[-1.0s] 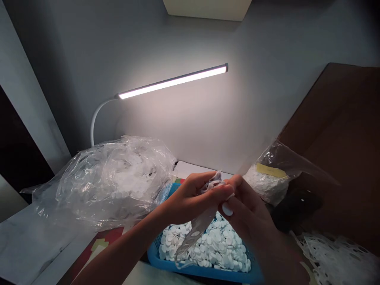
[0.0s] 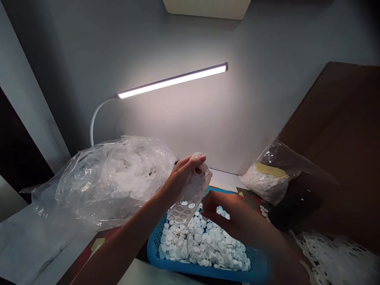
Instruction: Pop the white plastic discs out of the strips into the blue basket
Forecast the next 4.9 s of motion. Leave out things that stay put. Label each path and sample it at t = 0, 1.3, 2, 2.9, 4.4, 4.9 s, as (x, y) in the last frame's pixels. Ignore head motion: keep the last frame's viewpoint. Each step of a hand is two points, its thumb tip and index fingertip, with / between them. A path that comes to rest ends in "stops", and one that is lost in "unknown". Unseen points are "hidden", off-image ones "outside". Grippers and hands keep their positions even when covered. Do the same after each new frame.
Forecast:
white perforated plastic strip: (191, 192) (194, 190) (203, 196) (203, 194) (194, 193) (213, 189)
left hand: (203, 157)/(201, 171) (208, 159)/(201, 173) (223, 184)/(215, 184) (213, 187)/(211, 186) (204, 165)/(200, 171) (205, 161)/(204, 167)
right hand: (209, 214)/(210, 216) (213, 209)/(212, 216) (215, 196)/(214, 202) (216, 192)/(212, 195) (214, 183)/(206, 170) (228, 175)/(223, 172)

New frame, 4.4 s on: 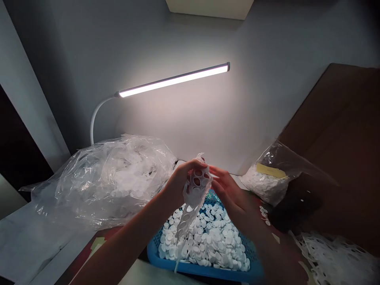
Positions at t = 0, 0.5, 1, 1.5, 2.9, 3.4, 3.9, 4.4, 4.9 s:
white perforated plastic strip: (195, 192) (214, 189) (218, 203) (211, 214) (193, 190) (198, 198) (202, 206) (197, 190) (193, 187)
left hand: (205, 164)/(201, 171) (206, 161)/(205, 167) (221, 169)/(216, 187) (225, 174)/(218, 199) (202, 157)/(205, 167) (216, 164)/(209, 180) (219, 173)/(213, 187) (203, 158)/(205, 165) (201, 156)/(200, 169)
right hand: (215, 183)/(207, 170) (229, 175)/(224, 172) (227, 178)/(232, 182) (217, 193)/(226, 203) (228, 194)/(234, 216) (222, 181)/(219, 188) (221, 186)/(221, 201) (228, 203)/(238, 218) (213, 192)/(216, 199)

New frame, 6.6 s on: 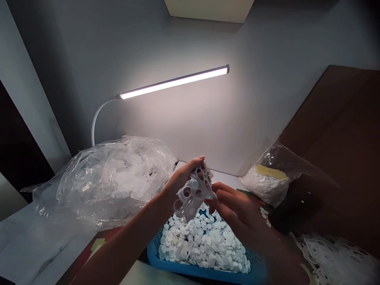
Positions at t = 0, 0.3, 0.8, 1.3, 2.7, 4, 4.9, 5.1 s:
white perforated plastic strip: (195, 192) (187, 186) (196, 195) (199, 199) (197, 199) (198, 202) (196, 199) (194, 195)
left hand: (204, 158)/(203, 177) (195, 154)/(194, 166) (199, 153)/(198, 168) (217, 169)/(203, 175) (218, 174)/(207, 178) (219, 171)/(206, 176) (214, 166)/(202, 173) (209, 162)/(199, 170)
right hand: (215, 203)/(214, 218) (217, 216)/(219, 233) (211, 197)/(212, 200) (207, 201)/(212, 211) (207, 202)/(201, 204) (209, 204)/(211, 212) (207, 207)/(203, 203) (208, 209)/(204, 207)

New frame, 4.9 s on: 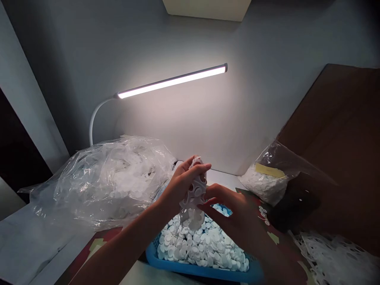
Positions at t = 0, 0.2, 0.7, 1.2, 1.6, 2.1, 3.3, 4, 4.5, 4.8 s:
white perforated plastic strip: (194, 198) (192, 194) (193, 202) (216, 198) (212, 218) (211, 218) (202, 212) (204, 217) (208, 219) (206, 212)
left hand: (211, 165)/(200, 172) (206, 161)/(197, 170) (212, 164)/(199, 169) (220, 173)/(215, 170) (229, 184)/(226, 201) (226, 179)/(218, 198) (219, 173)/(207, 189) (223, 180)/(213, 199) (223, 181)/(211, 197) (217, 179)/(212, 195)
right hand: (205, 206)/(200, 202) (206, 208)/(202, 207) (208, 191)/(203, 173) (229, 182)/(235, 194) (224, 184)/(229, 195) (229, 185)/(229, 201) (218, 201)/(215, 208) (217, 204)/(223, 213) (226, 197)/(224, 214) (228, 200)/(230, 218)

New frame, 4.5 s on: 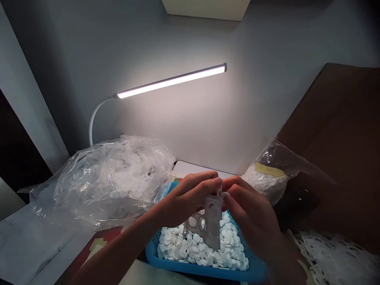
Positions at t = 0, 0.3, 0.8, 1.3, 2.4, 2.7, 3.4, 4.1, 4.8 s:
white perforated plastic strip: (207, 219) (205, 212) (204, 220) (204, 229) (209, 238) (212, 241) (213, 241) (212, 217) (203, 200)
small white plastic disc: hidden (227, 201) (238, 217) (247, 234) (250, 247) (255, 253) (262, 261) (241, 197) hidden
left hand: (221, 180)/(210, 196) (216, 178)/(211, 194) (214, 181)/(202, 191) (217, 186)/(200, 196) (222, 196)/(203, 206) (224, 196)/(200, 207) (222, 194)/(201, 208) (216, 171)/(215, 188) (209, 165)/(206, 177)
right hand: (225, 196)/(223, 213) (227, 199)/(229, 217) (232, 212)/(245, 235) (248, 224)/(247, 248) (249, 243)/(245, 260) (256, 246)/(251, 264) (246, 247)/(245, 253) (239, 192)/(249, 213) (214, 191)/(221, 203)

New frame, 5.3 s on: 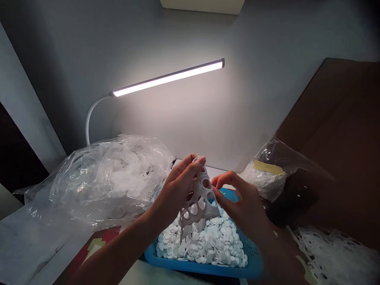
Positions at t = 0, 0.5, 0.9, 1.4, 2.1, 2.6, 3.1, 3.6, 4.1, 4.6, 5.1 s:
white perforated plastic strip: (199, 199) (206, 204) (204, 204) (206, 202) (204, 206) (208, 206) (208, 202) (209, 200) (208, 206) (209, 209) (213, 201)
left hand: (203, 161)/(200, 173) (226, 179)/(216, 184) (227, 183)/(219, 181) (222, 178)/(217, 177) (224, 181)/(220, 179) (224, 179)/(220, 181) (224, 181)/(220, 182) (223, 181)/(218, 182) (226, 182)/(220, 183) stops
right hand: (213, 187)/(218, 192) (214, 214)/(225, 212) (215, 197)/(224, 208) (218, 194)/(221, 203) (213, 200)/(217, 202) (223, 196)/(217, 201) (219, 202)/(219, 203) (218, 202)/(217, 202) (221, 203)/(221, 207) (223, 204)/(223, 209) (219, 198)/(218, 203)

